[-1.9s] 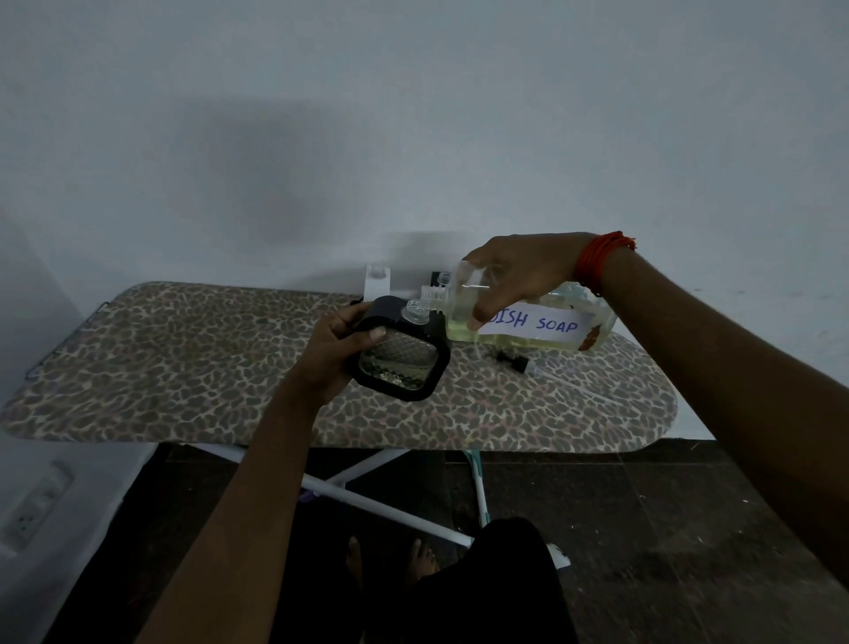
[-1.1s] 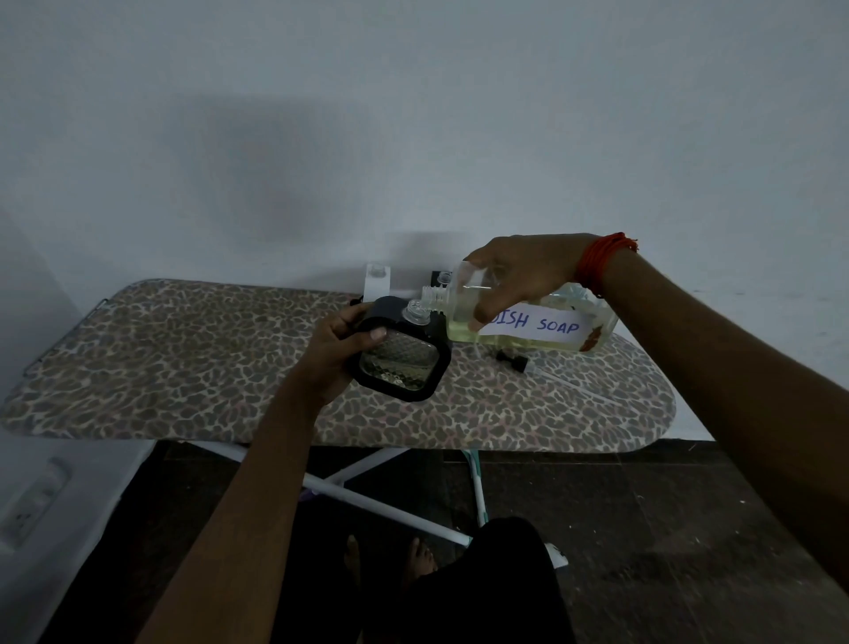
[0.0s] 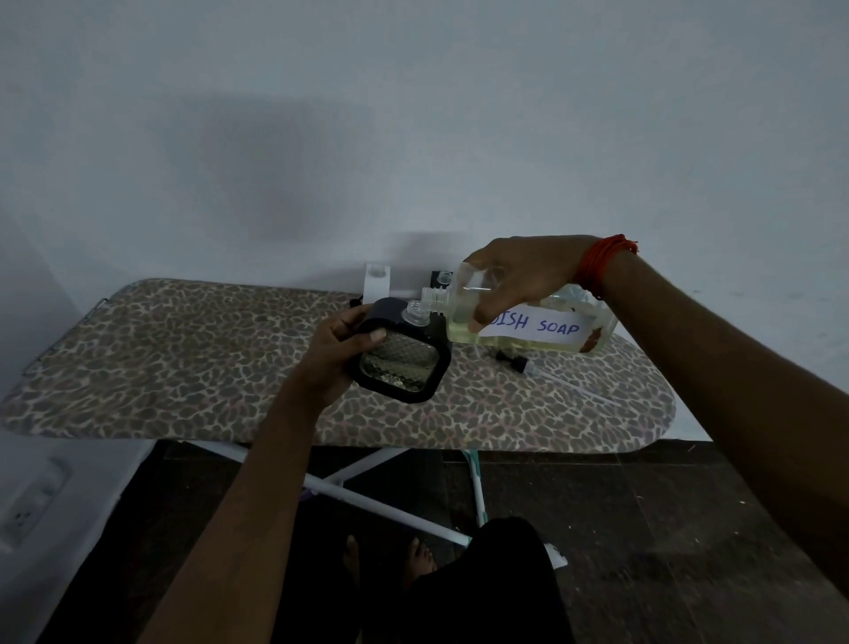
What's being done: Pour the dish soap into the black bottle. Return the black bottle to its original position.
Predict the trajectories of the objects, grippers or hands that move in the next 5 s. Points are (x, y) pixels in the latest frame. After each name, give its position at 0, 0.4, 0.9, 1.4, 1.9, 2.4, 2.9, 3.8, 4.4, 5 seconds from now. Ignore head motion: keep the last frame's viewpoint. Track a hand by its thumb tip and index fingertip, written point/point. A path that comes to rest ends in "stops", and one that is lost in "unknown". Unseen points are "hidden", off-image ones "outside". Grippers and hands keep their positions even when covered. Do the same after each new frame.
black square dispenser bottle with clear window: (401, 351) (400, 349) (401, 350) (400, 350) (401, 352) (400, 352) (402, 345) (361, 325) (353, 328) (327, 344)
clear bottle labeled dish soap: (528, 312) (527, 310) (528, 309) (528, 309) (528, 311) (527, 316) (520, 316) (467, 343) (460, 357) (461, 349)
left hand: (389, 330)/(396, 310) (388, 330)/(393, 309) (389, 330)/(396, 309) (387, 330)/(394, 310) (389, 331)/(398, 310) (388, 333)/(397, 309) (388, 327)/(397, 301) (340, 306)/(348, 285) (335, 322)/(331, 301) (304, 331)/(309, 313)
right hand: (472, 319)/(461, 303) (471, 319)/(459, 301) (469, 320)/(458, 302) (467, 322)/(458, 302) (467, 322)/(459, 301) (471, 322)/(465, 303) (471, 311)/(457, 293) (459, 332)/(470, 302) (459, 337)/(487, 308) (360, 351)/(358, 306)

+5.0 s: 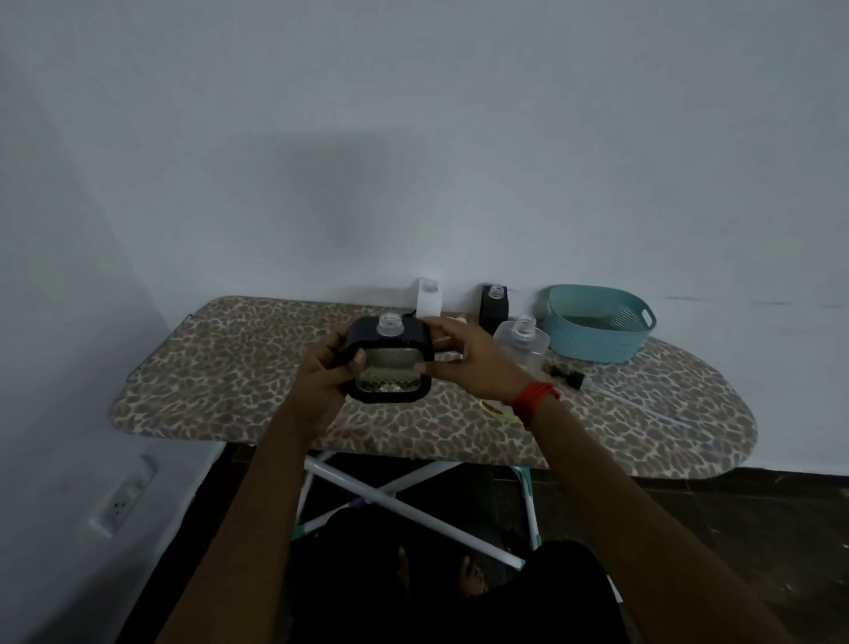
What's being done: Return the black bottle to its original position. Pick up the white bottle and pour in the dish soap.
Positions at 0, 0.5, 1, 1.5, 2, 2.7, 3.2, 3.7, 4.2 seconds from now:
black square dispenser bottle with clear window: (389, 359) (376, 362) (363, 302) (359, 307) stops
white square dispenser bottle: (428, 300) (428, 300) (428, 300) (428, 300) (423, 296) (399, 293) (396, 348) (412, 345) (430, 369)
left hand: (367, 346)/(369, 328) (355, 364)/(347, 337) (340, 291)/(341, 282) (344, 300)/(349, 291) (316, 292)/(320, 294) (374, 336)/(360, 300) (377, 354)/(380, 319) (398, 358)/(387, 330) (416, 379)/(405, 354)
right hand: (417, 365)/(415, 322) (401, 370)/(404, 337) (361, 322)/(384, 305) (340, 323)/(370, 311) (412, 296)/(446, 287) (407, 289)/(415, 276) (425, 329)/(418, 307) (522, 312)/(560, 283) (497, 356)/(516, 337)

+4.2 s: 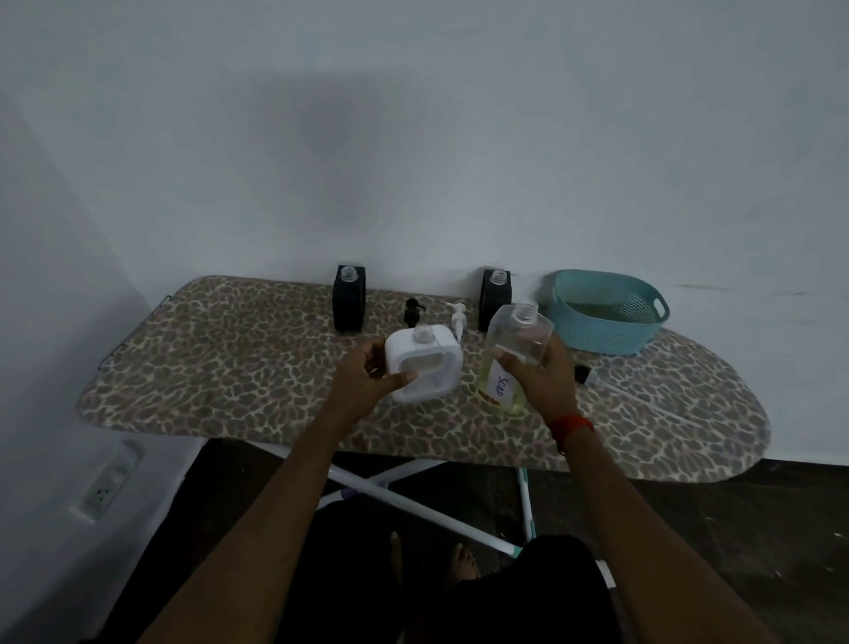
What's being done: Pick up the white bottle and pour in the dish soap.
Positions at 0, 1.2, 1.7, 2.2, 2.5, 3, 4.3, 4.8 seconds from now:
clear bottle labeled dish soap: (512, 359) (516, 332) (517, 333) (524, 329) (525, 328) (519, 319) (516, 309) (513, 306)
white square dispenser bottle: (424, 364) (412, 347) (406, 346) (419, 356) (422, 360) stops
left hand: (410, 375)/(398, 346) (385, 333)/(395, 313) (373, 327)/(397, 328) (385, 331)/(409, 333) (390, 332)/(410, 336) (389, 336)/(413, 334) stops
right hand: (499, 352)/(519, 330) (487, 345)/(490, 306) (490, 350)/(479, 300) (500, 350)/(486, 295) (503, 349)/(480, 292) (501, 342)/(475, 288) (509, 334)/(474, 282) (508, 333)/(471, 281)

